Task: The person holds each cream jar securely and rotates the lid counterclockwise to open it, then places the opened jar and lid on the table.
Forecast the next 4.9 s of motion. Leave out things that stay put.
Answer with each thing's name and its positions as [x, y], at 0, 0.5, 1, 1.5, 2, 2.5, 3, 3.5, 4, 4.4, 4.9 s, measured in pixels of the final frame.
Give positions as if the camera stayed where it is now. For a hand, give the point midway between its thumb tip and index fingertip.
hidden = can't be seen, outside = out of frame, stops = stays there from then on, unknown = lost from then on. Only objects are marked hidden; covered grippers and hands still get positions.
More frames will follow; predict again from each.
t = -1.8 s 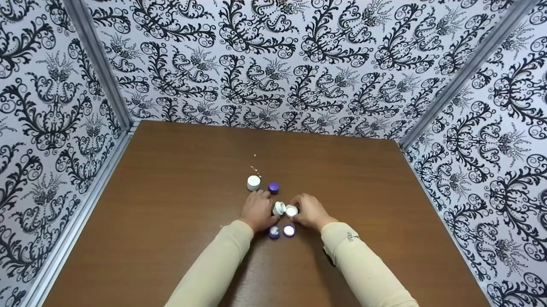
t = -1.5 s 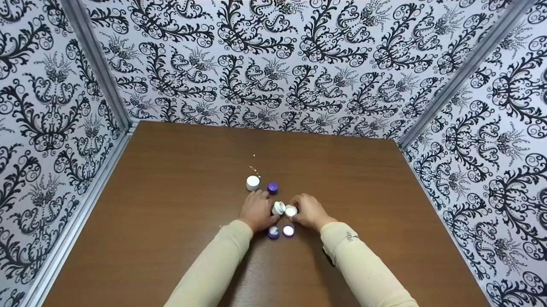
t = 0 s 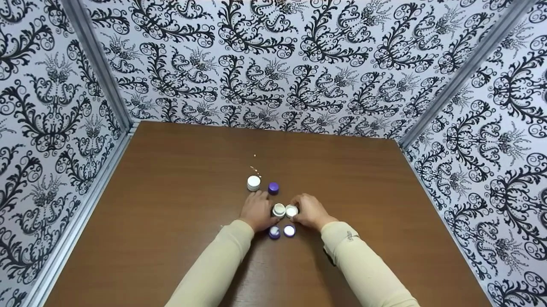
purple cream jar: [273, 190] [273, 190] [273, 190] [273, 190] [273, 190] [273, 190] [274, 190] [274, 192] [269, 195] [264, 200] [263, 205]
purple jar lid: [273, 186] [273, 186] [273, 186] [273, 186] [273, 186] [273, 186] [274, 186] [275, 188] [270, 191] [266, 197] [265, 201]
left hand: [275, 218] [274, 218] [270, 212] [270, 201] [270, 192] [272, 191] [273, 192] [274, 192] [268, 195] [265, 201] [264, 205]

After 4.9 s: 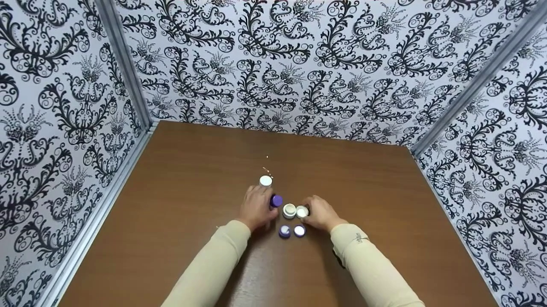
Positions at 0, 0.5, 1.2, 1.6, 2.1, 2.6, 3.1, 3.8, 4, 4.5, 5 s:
right hand: [304, 216] [305, 215] [287, 201] stops

